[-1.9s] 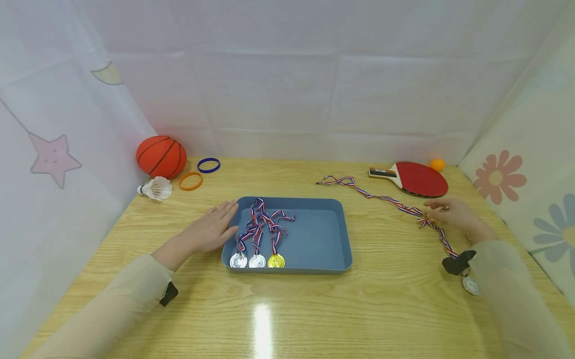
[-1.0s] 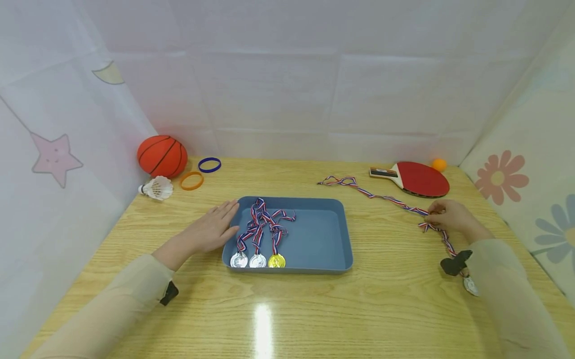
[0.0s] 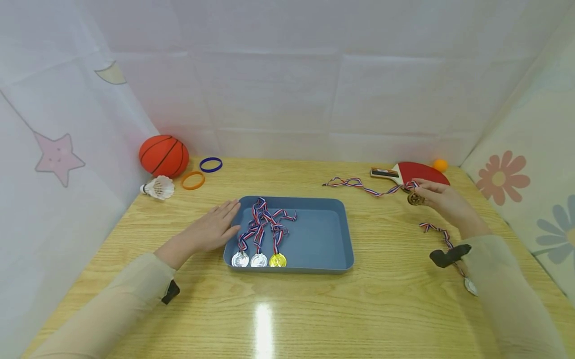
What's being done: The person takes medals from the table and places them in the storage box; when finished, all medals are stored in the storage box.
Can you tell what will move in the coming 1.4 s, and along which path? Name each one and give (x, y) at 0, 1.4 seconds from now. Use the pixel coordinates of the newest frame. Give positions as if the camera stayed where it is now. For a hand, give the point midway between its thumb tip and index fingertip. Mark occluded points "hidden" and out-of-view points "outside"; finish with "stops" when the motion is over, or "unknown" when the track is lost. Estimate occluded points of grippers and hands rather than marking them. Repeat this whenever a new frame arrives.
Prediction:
bronze medal with striped ribbon: (415, 198) (399, 139)
right hand: (406, 191) (398, 131)

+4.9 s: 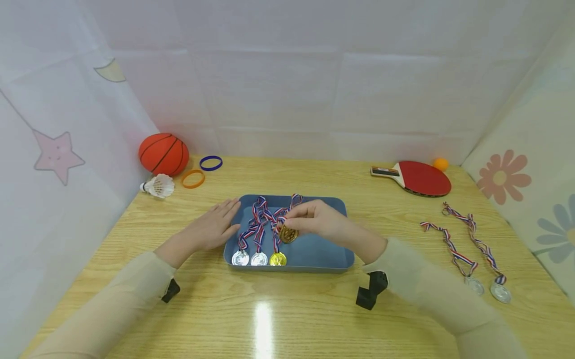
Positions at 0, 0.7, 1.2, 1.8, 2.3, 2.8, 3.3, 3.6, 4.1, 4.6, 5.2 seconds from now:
bronze medal with striped ribbon: (288, 233) (302, 212) (303, 237) (298, 259) stops
right hand: (277, 225) (290, 206) (289, 230) (288, 253) (288, 249) (300, 232) (359, 218) (403, 221) (454, 246) (466, 272) (462, 282)

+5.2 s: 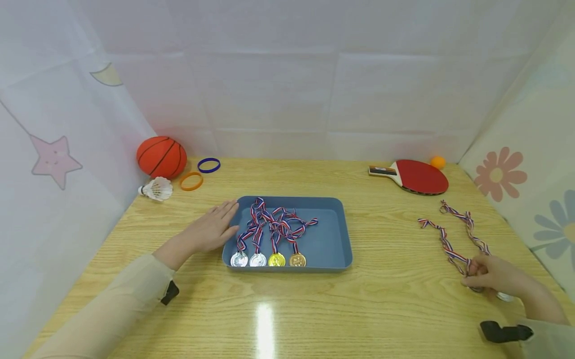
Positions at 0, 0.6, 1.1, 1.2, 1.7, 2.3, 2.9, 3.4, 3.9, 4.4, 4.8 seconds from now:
silver medal with striped ribbon: (475, 285) (472, 261) (479, 221) (478, 214) (460, 195) (413, 186) (356, 192) (323, 204) (317, 239) (319, 258) (318, 261)
right hand: (459, 279) (465, 251) (471, 208) (469, 202) (452, 182) (405, 174) (346, 182) (314, 194) (307, 230) (307, 253) (306, 258)

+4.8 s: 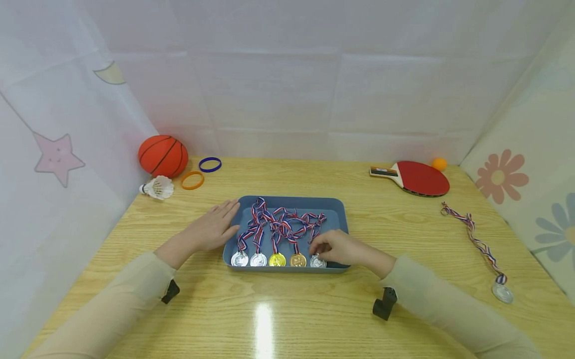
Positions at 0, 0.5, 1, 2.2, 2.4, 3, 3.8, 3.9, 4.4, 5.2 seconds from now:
silver medal with striped ribbon: (502, 293) (502, 293) (502, 293) (502, 293) (502, 293) (507, 295) (493, 255) (489, 248) (479, 224) (417, 201)
right hand: (307, 258) (307, 258) (319, 248) (477, 242) (485, 252) (487, 272) (492, 232) (490, 225) (473, 197) (407, 169)

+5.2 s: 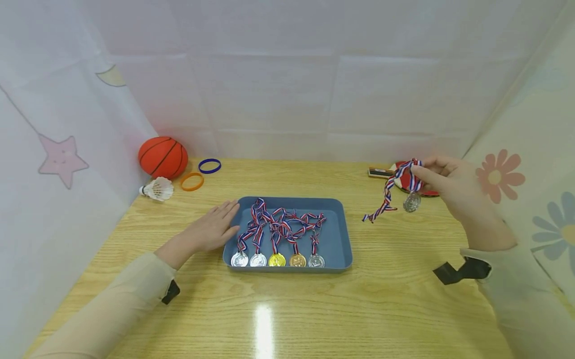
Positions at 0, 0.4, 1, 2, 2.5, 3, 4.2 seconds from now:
silver medal with striped ribbon: (412, 202) (380, 198) (352, 209) (337, 207) (326, 214) (334, 235) (337, 256)
right hand: (405, 170) (371, 167) (340, 182) (327, 183) (314, 190) (322, 211) (319, 236)

